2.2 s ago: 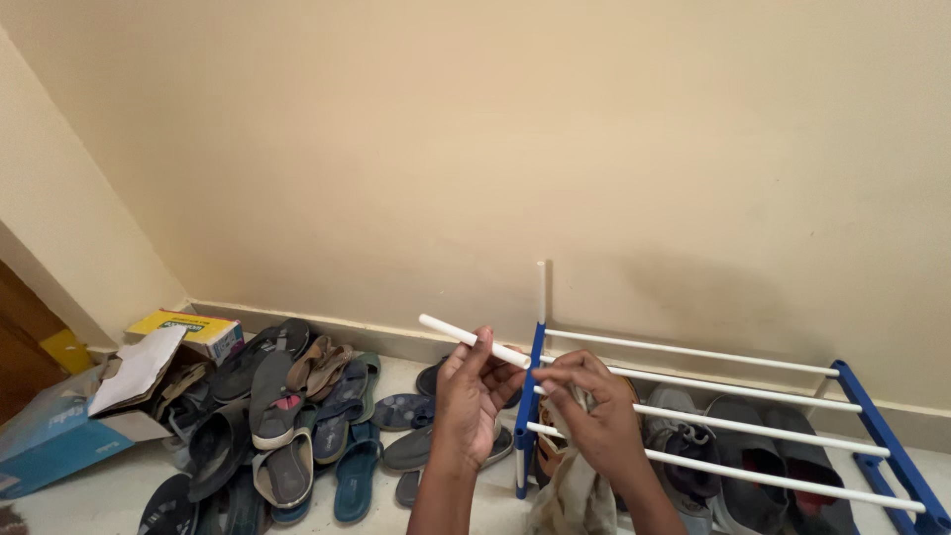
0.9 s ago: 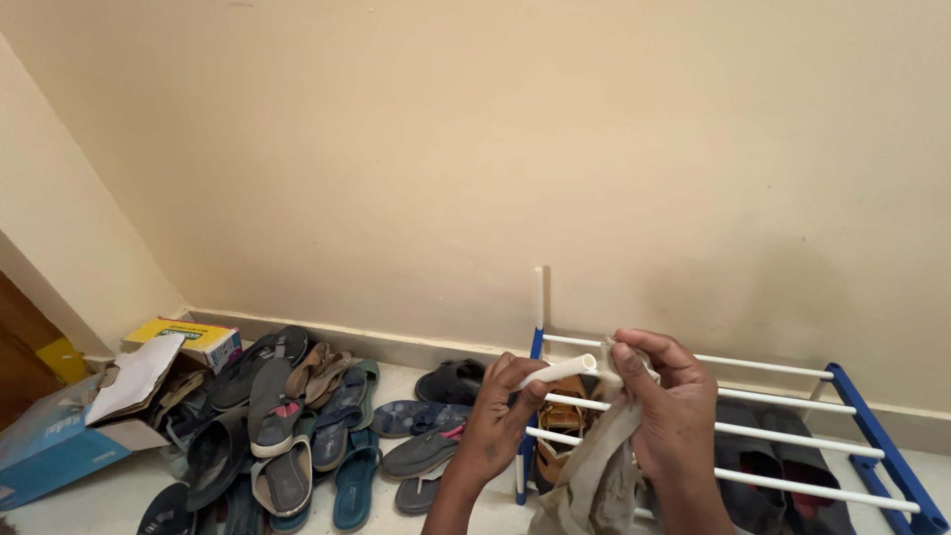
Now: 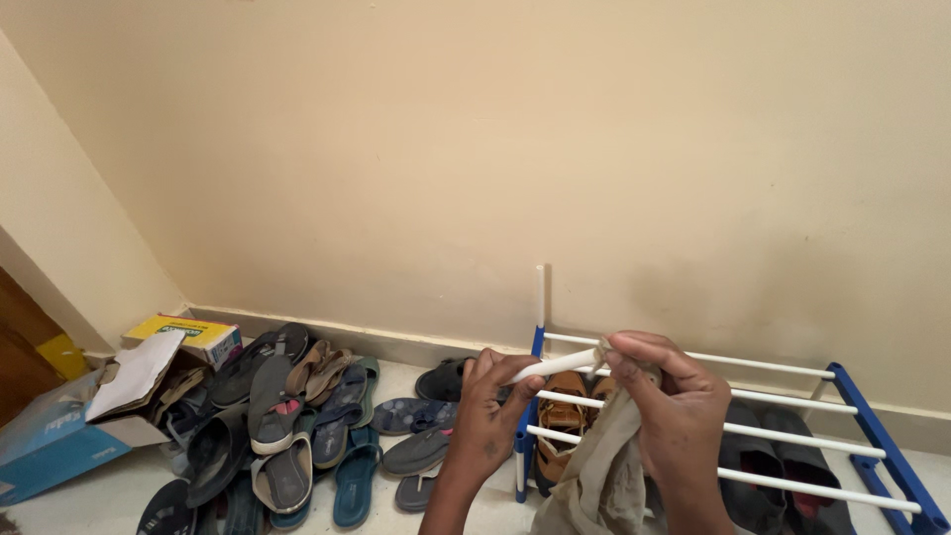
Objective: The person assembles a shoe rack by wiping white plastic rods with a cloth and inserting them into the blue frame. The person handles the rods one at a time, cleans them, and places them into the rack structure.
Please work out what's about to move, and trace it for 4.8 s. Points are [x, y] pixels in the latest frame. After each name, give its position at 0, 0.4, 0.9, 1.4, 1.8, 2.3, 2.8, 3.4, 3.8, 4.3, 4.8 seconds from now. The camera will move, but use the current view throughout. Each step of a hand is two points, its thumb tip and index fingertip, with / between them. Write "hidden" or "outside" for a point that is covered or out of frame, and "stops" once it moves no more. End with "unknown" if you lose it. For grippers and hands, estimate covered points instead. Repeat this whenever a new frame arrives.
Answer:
short white plastic rod: [553, 366] [555, 363] [559, 368] [556, 366] [555, 371] [546, 372] [539, 336] [531, 344] [562, 355] [544, 354] [515, 336]
beige cleaning cloth: [600, 468] [600, 466] [610, 470] [617, 471] [614, 475] [604, 473] [599, 461] [604, 458] [600, 446] [599, 457] [611, 457]
left hand: [546, 378]/[540, 364] [546, 375]/[539, 361] [548, 381]/[542, 365] [550, 379]/[540, 360] [548, 381]/[535, 365] [528, 380]/[519, 376] [510, 365]/[520, 353] [571, 383]/[558, 359] [588, 374]/[585, 384] [586, 349]/[582, 360] [490, 314]/[506, 293]
right hand: [611, 362]/[617, 340] [599, 370]/[603, 344] [617, 367]/[612, 348] [626, 367]/[634, 336] [622, 374]/[637, 346] [607, 382]/[608, 367] [625, 367]/[631, 354] [631, 359]/[638, 353] [651, 353]/[657, 349] [595, 419]/[579, 388] [599, 409]/[595, 379]

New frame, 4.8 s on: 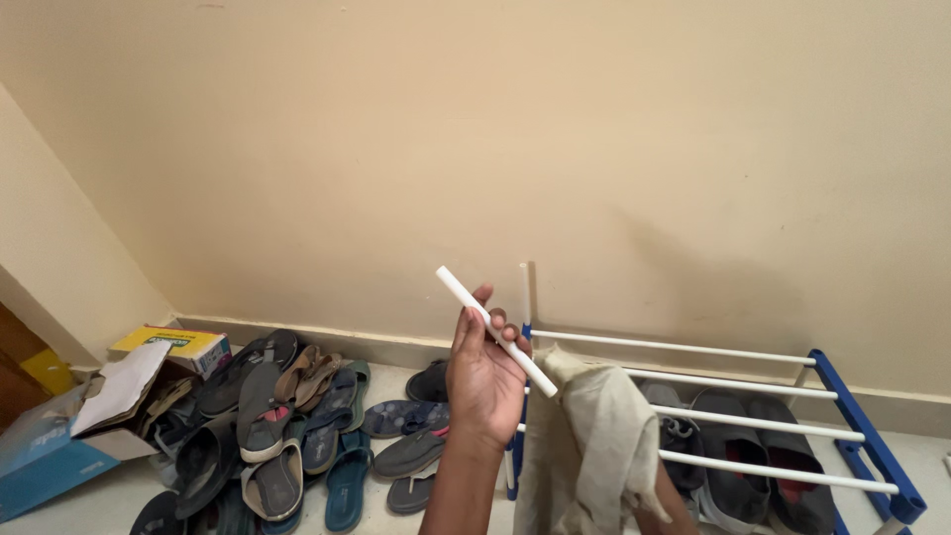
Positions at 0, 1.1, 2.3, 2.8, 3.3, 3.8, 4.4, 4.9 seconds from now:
short white plastic rod: [496, 331] [499, 327] [487, 329] [507, 370] [502, 384] [497, 379] [507, 392] [505, 392]
beige cleaning cloth: [597, 446] [570, 432] [612, 446] [579, 496] [561, 517] stops
left hand: [469, 311]/[486, 288] [531, 338]/[528, 327] [512, 339]/[513, 319] [519, 386]/[522, 373] [512, 401]/[516, 390] [509, 399]/[510, 386] [516, 415]/[516, 407] [517, 419]/[513, 405]
right hand: [583, 399]/[579, 370] [582, 380]/[570, 365] [637, 393]/[624, 376] [597, 422]/[587, 431] [559, 430]/[563, 407] [551, 428]/[557, 422] stops

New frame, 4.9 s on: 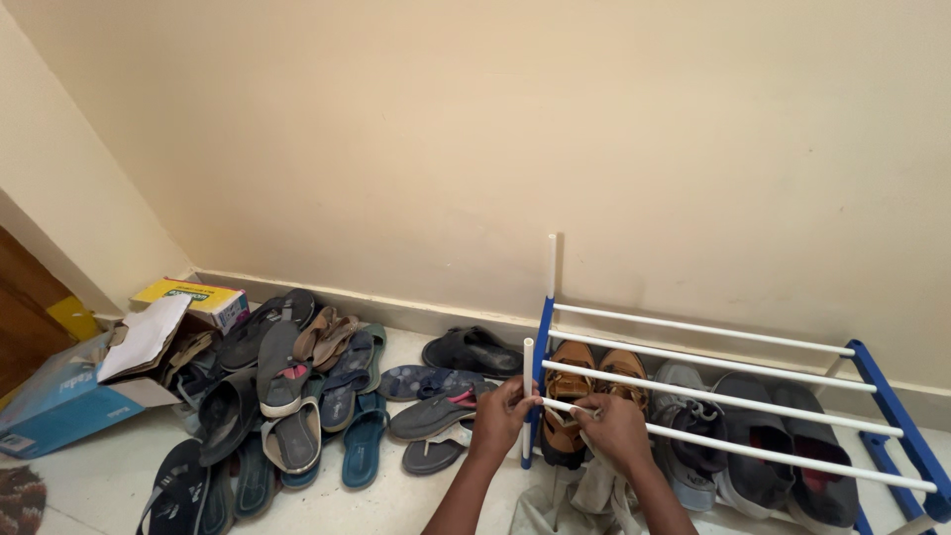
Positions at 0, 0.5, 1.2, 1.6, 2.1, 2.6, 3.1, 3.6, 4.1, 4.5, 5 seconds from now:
beige cleaning cloth: [582, 499] [584, 498] [587, 497] [588, 494] [593, 488] [601, 480] hidden hidden hidden hidden hidden
left hand: [538, 400]/[535, 385] [575, 343]/[540, 351] [536, 320]/[538, 347] [528, 324]/[537, 357] [536, 323]/[529, 356] [534, 324]/[537, 356] [600, 262]/[562, 224] [590, 289]/[560, 245] [584, 304]/[569, 251] [579, 314]/[573, 255] [562, 298]/[574, 254]

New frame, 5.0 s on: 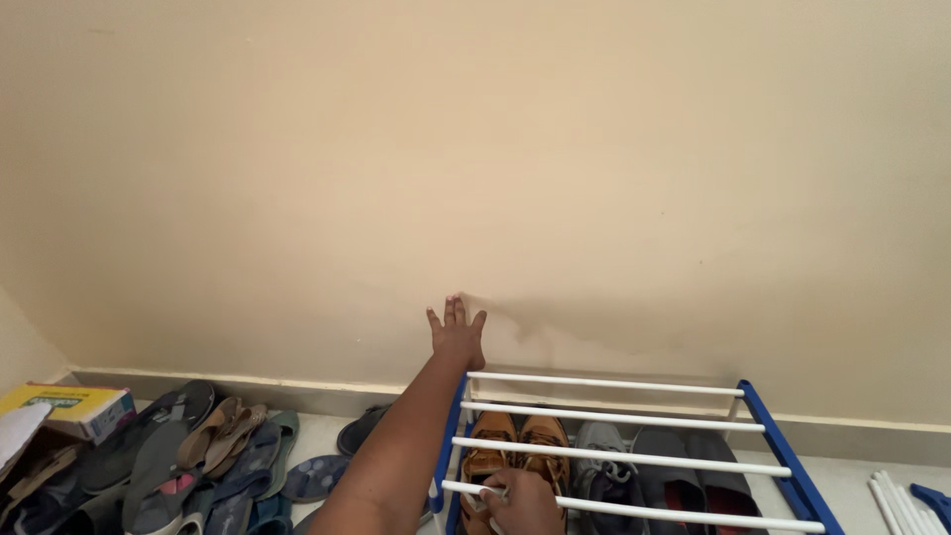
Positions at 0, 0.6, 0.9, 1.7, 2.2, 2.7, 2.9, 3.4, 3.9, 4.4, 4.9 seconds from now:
beige cleaning cloth: hidden [593, 497] [576, 506] [369, 454] [329, 422] [345, 481] stops
left hand: [472, 355]/[482, 309] [596, 431]/[574, 398] [575, 444]/[581, 436] [336, 425]/[364, 427] [305, 401]/[292, 394] [455, 369]/[437, 343] [566, 397]/[548, 353] [649, 469]/[618, 412] [634, 482]/[607, 426] [626, 482]/[607, 427] [623, 478]/[607, 428]
right hand: [488, 496]/[491, 489] [662, 361]/[647, 363] [609, 380]/[590, 385] [343, 470]/[346, 452] [288, 507]/[277, 464] [469, 419]/[471, 388] [604, 384]/[621, 354] [752, 458]/[780, 438] [744, 454]/[774, 434] [747, 447]/[775, 434] [861, 515]/outside

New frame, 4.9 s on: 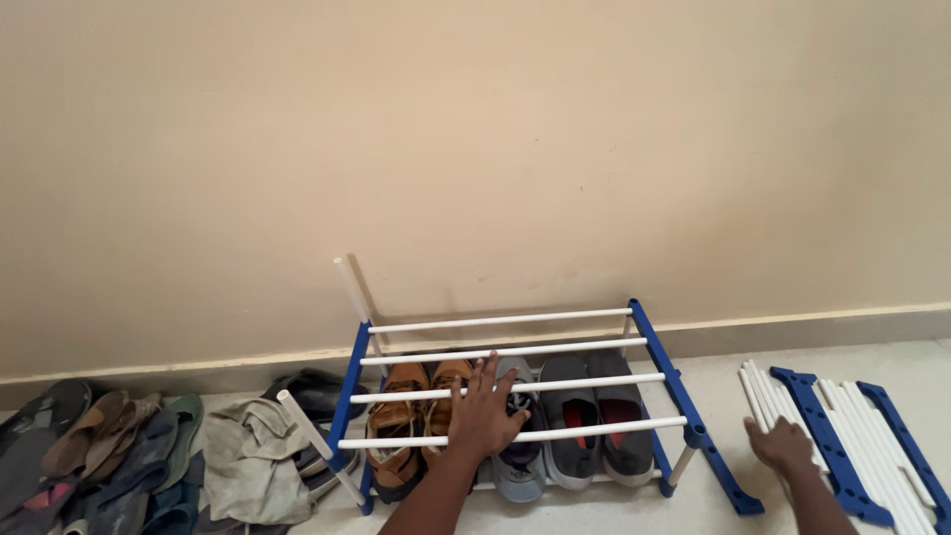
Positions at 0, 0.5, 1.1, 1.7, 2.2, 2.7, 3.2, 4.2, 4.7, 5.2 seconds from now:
short white plastic rod: hidden hidden [774, 409] [774, 409] [774, 409] [774, 421] [771, 423] [681, 262] [533, 324] [506, 336]
left hand: [527, 415]/[513, 370] [523, 417]/[520, 374] [524, 417]/[521, 374] [523, 419]/[521, 376] [522, 420]/[520, 377] [523, 421]/[521, 378] [522, 420]/[521, 379] [529, 418]/[522, 376] [513, 377]/[492, 343] [484, 361]/[467, 347]
right hand: [733, 409]/[776, 419] [749, 415]/[797, 415] [733, 421]/[776, 418] [733, 400]/[784, 398] [712, 426]/[764, 423] [772, 447]/[791, 453] [773, 450]/[795, 433] [681, 301]/[696, 293] [534, 359]/[551, 345] [526, 369]/[542, 347]

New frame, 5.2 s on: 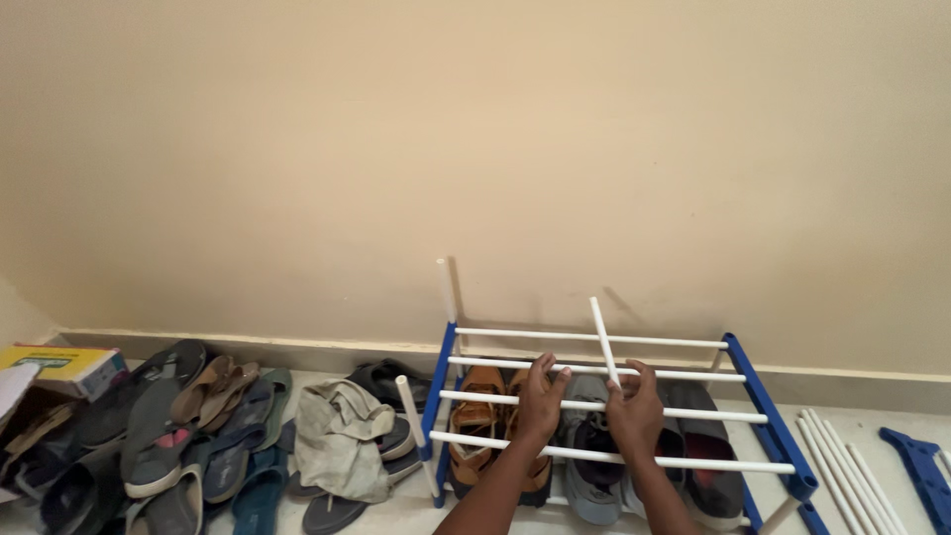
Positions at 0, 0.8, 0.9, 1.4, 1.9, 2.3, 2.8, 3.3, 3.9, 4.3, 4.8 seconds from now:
beige cleaning cloth: [340, 437] [340, 437] [340, 437] [340, 437] [356, 424] [348, 428] [325, 386] [391, 432] [427, 469] [456, 461] [475, 415]
short white plastic rod: [605, 343] [474, 314] [433, 313] [249, 332] [247, 343] [243, 332] [208, 303] [211, 300] [276, 293] [331, 284] [393, 315]
left hand: [569, 367]/[550, 352] [460, 359]/[457, 343] [441, 352]/[434, 332] [284, 353]/[292, 345] [271, 371]/[279, 357] [264, 363]/[281, 349] [292, 324]/[273, 330] [339, 356]/[288, 326] [394, 350]/[350, 323] [332, 316]/[367, 353] [375, 357]/[405, 390]
right hand: [611, 382]/[629, 362] [498, 361]/[517, 331] [464, 360]/[483, 327] [323, 413]/[334, 388] [361, 496]/[362, 471] [348, 411]/[346, 410] [345, 283]/[325, 271] [383, 267]/[371, 254] [416, 367]/[407, 350] [495, 359]/[484, 332] [486, 310]/[499, 294]

